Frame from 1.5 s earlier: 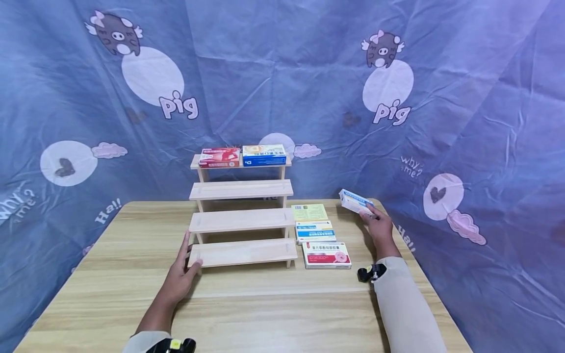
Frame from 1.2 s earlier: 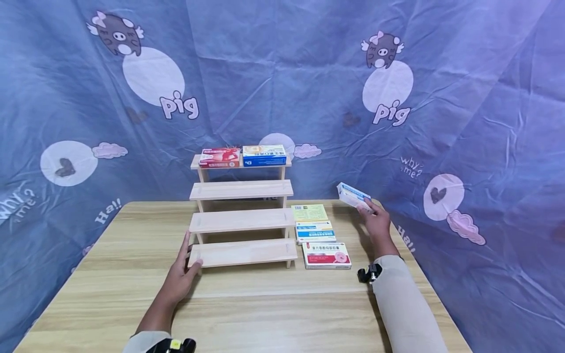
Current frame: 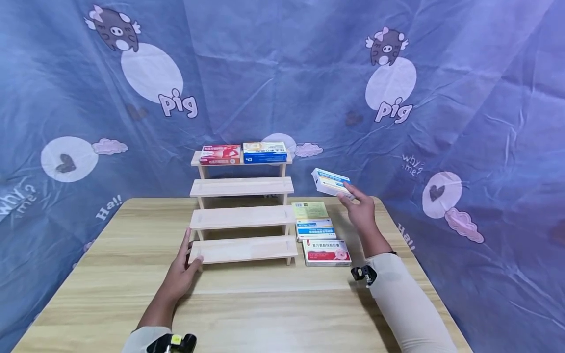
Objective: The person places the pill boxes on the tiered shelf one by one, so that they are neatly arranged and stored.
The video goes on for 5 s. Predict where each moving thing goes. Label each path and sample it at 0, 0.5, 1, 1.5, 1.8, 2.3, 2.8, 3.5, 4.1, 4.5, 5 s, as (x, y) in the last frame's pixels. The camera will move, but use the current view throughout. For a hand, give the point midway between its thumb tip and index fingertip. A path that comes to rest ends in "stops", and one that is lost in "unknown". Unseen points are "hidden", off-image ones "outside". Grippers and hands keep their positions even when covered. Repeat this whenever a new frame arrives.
white, blue and yellow pill box: (332, 183) (324, 182) (317, 179) (304, 174) (293, 173) (269, 176) (252, 178) (230, 182) (220, 183) stops
right hand: (350, 189) (342, 187) (335, 183) (320, 179) (308, 177) (283, 182) (264, 184) (240, 186) (229, 187) stops

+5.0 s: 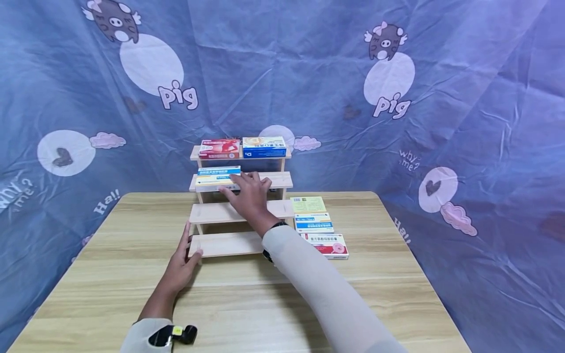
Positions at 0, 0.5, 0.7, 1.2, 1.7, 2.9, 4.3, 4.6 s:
right hand: (227, 181) (231, 184) (231, 185) (233, 182) (242, 179) (269, 186) (322, 208) (329, 212)

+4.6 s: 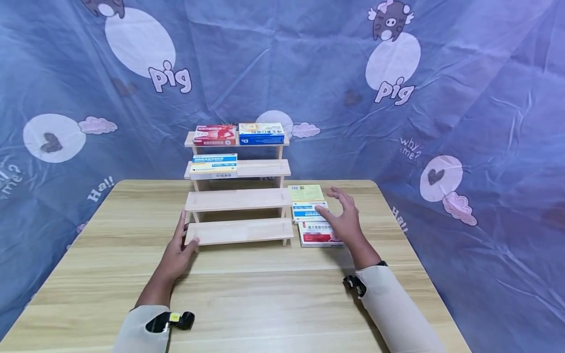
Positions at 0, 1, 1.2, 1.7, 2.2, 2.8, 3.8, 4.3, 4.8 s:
right hand: (328, 202) (341, 213) (343, 215) (344, 226) (346, 235) (346, 240) stops

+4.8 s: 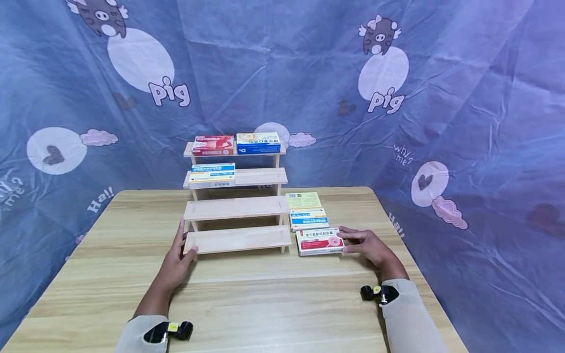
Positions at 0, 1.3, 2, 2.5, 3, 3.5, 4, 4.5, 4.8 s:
white and red pill box: (320, 241) (323, 235) (326, 228) (325, 217) (317, 213) (305, 201) (301, 185) (293, 174) (285, 172)
right hand: (346, 244) (351, 239) (353, 232) (353, 225) (346, 221) (335, 209) (329, 191) (321, 181) (313, 177)

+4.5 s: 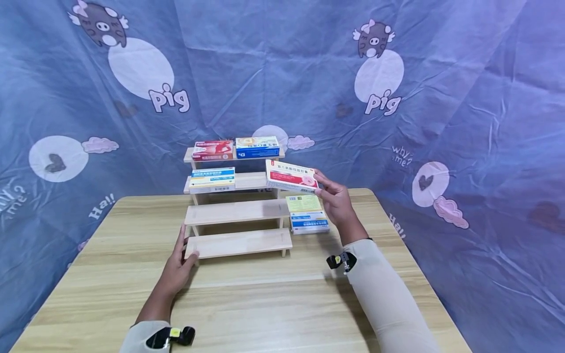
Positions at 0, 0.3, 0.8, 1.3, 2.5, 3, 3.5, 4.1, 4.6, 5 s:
white and red pill box: (292, 176) (285, 175) (273, 177) (269, 177) (259, 178) stops
right hand: (320, 183) (312, 179) (302, 179) (295, 176) (283, 176) (283, 176) (292, 174) (304, 178) (314, 185) (320, 191)

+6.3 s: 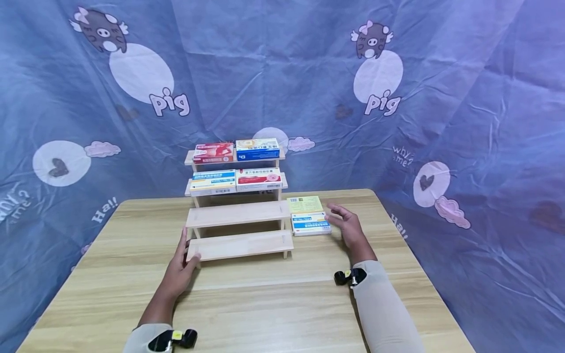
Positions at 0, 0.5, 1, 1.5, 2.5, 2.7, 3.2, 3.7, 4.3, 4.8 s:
white and blue pill box: (311, 225) (311, 225) (311, 224) (311, 224) (312, 225) (312, 225) (314, 217) (320, 206) (325, 197) (321, 190)
right hand: (333, 211) (329, 218) (327, 223) (326, 224) (327, 226) (327, 225) (330, 221) (336, 213) (341, 204) (337, 199)

